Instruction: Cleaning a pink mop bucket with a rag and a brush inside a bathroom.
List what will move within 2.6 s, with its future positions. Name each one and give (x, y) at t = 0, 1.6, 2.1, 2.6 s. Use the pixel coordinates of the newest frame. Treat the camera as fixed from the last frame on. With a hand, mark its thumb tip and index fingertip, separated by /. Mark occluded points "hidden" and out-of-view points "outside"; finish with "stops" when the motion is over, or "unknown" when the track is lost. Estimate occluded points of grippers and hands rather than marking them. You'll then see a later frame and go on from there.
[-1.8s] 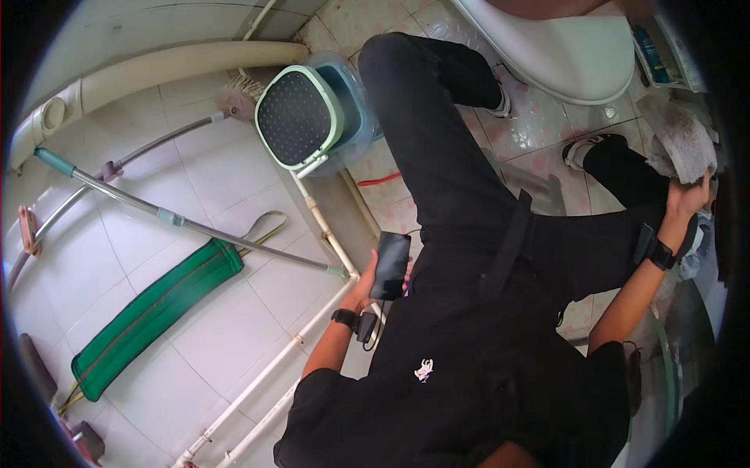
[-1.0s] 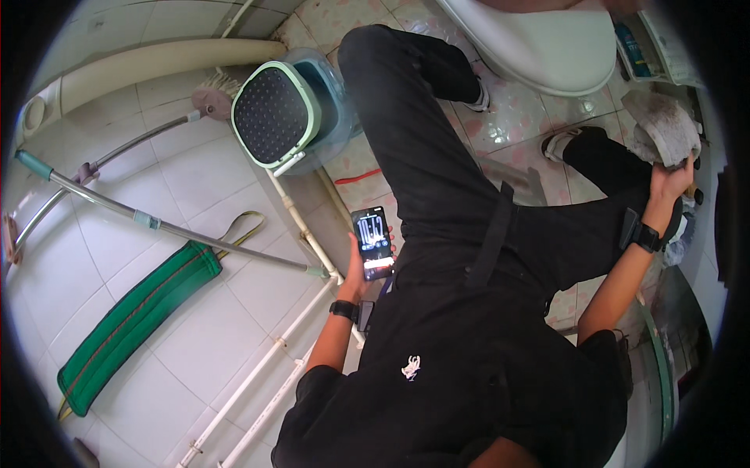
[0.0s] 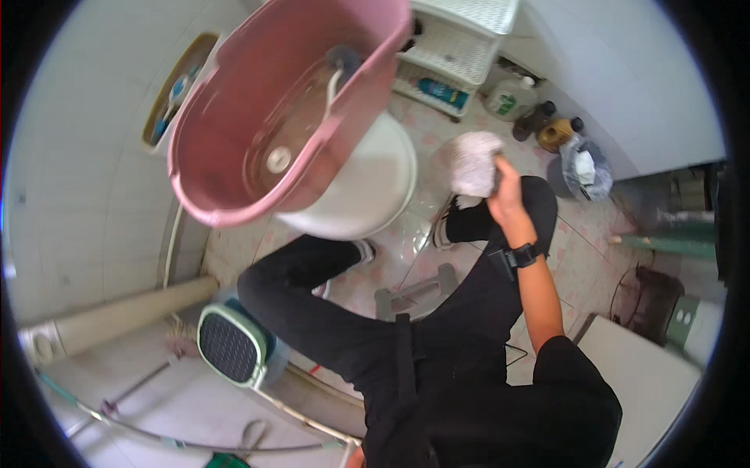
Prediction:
white rag: (471, 165) (465, 161) (459, 165) (485, 157)
left hand: (373, 370)/(377, 358) (336, 353)/(350, 352) (341, 361)/(359, 361) (315, 390)/(337, 391)
right hand: (492, 151)/(480, 143) (483, 149)/(465, 136) (475, 152)/(458, 141) (511, 147)/(494, 142)

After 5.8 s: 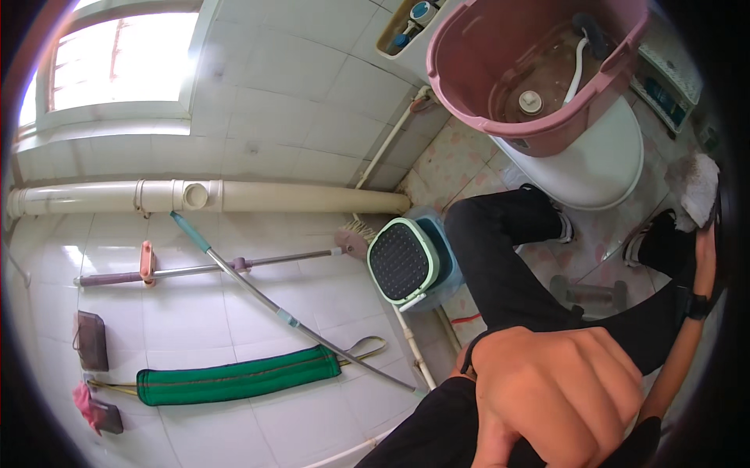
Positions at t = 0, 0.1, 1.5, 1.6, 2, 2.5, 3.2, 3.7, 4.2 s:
white rag: (696, 187) (716, 191) hidden hidden hidden hidden hidden hidden hidden
left hand: outside outside outside/(459, 464) outside outside outside outside outside outside

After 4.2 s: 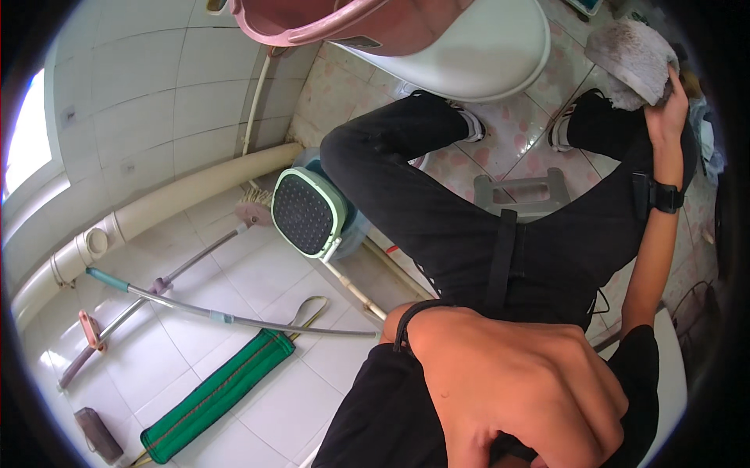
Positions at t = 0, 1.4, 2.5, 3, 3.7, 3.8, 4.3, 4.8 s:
white rag: (632, 61) (629, 60) (631, 62) (624, 60) outside outside (411, 93) (481, 55)
pink mop bucket: (349, 18) (349, 18) (349, 18) (349, 18) outside outside outside outside
left hand: outside/(521, 443) outside/(533, 444) (422, 181)/(460, 169) (275, 77)/(310, 35) (321, 82)/(343, 59) (324, 78)/(347, 56) (324, 79)/(360, 51) (347, 71)/(369, 64)
right hand: (665, 63)/(656, 51) (661, 58)/(649, 43) (662, 61)/(651, 48) (656, 62)/(644, 50) outside outside (402, 114)/(415, 64) (479, 63)/(496, 27)

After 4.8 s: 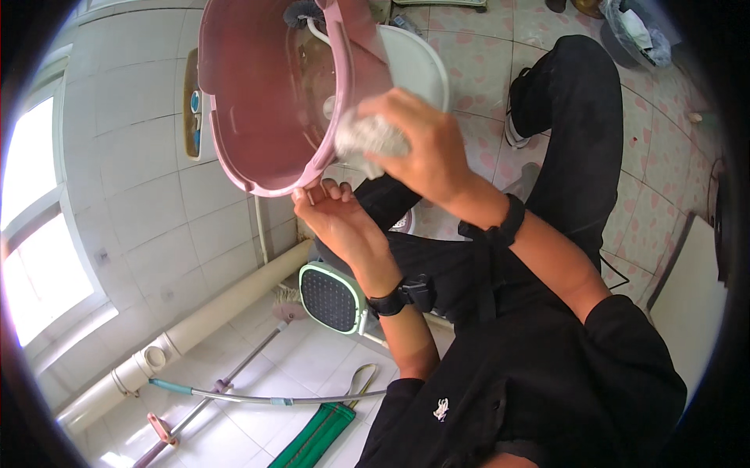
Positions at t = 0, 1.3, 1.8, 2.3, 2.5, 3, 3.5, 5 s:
white rag: (368, 139) (381, 83) (391, 109) (399, 92) (360, 85) (370, 90) (376, 111) (401, 96)
left hand: (294, 193)/(307, 180) (278, 213)/(291, 204) (278, 217)/(292, 214) (280, 216)/(294, 213) (279, 218)/(293, 216) (283, 215)/(296, 212) (281, 216)/(296, 215) (276, 215)/(289, 213)
right hand: (374, 143)/(363, 114) (380, 89)/(378, 62) (385, 116)/(378, 98) (401, 111)/(384, 92) (374, 93)/(357, 72) (380, 97)/(364, 72) (392, 123)/(374, 101) (405, 120)/(381, 109)

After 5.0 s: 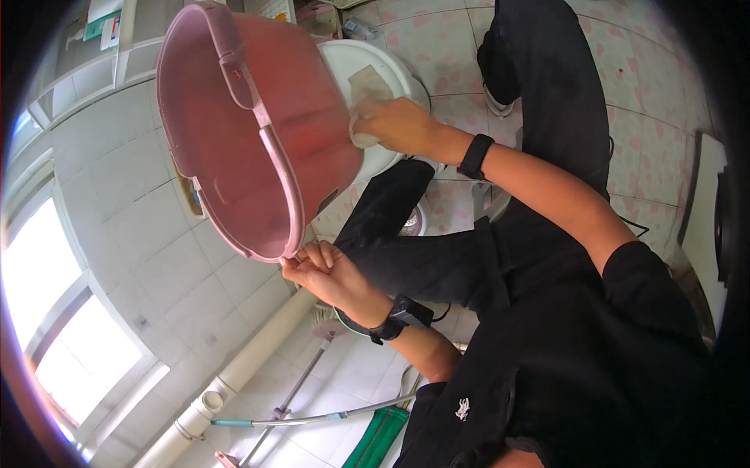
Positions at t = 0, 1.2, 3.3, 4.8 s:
white rag: (367, 105) (384, 100) (316, 46) (321, 137)
pink mop bucket: (258, 129) (283, 146) (294, 146) (275, 147)
left hand: (281, 254)/(292, 250) (259, 293)/(270, 296) (266, 289)/(262, 283) (238, 284)/(243, 277)
right hand: (378, 127)/(352, 124) (390, 109)/(376, 86) (313, 35)/(294, 16) (336, 194)/(294, 191)

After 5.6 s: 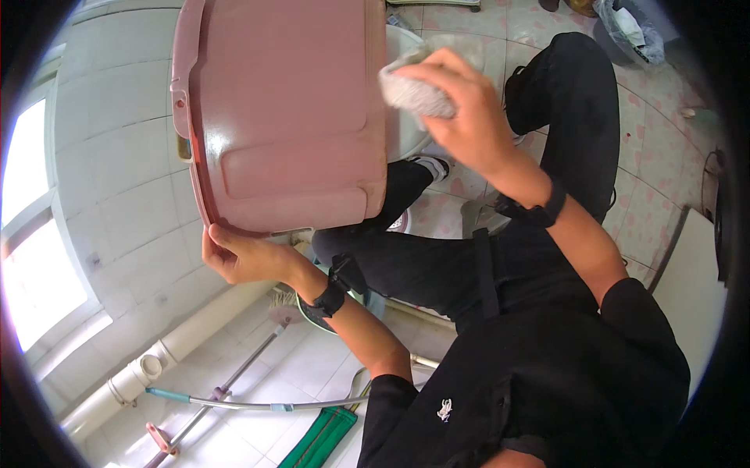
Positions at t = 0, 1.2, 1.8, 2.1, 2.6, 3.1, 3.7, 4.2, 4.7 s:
white rag: (416, 89) (415, 153) (359, 167) (341, 150) (350, 158) (436, 151) (330, 157) (348, 159) (412, 178)
pink mop bucket: (285, 111) (309, 114) (317, 119) (319, 123) (325, 124) (321, 117) stops
left hand: (208, 229)/(212, 225) (223, 234)/(227, 233) (234, 239)/(235, 238) (236, 241)/(237, 241) (241, 243)/(241, 243) (250, 226)/(245, 229) (263, 226)/(252, 227) (260, 223)/(249, 224) (240, 234)/(237, 229)
right hand: (431, 109)/(403, 75) (435, 163)/(404, 134) (386, 175)/(346, 136) (364, 163)/(333, 126) (364, 187)/(338, 153) (455, 162)/(425, 130) (354, 168)/(327, 137) (377, 204)/(325, 184) (439, 185)/(405, 173)

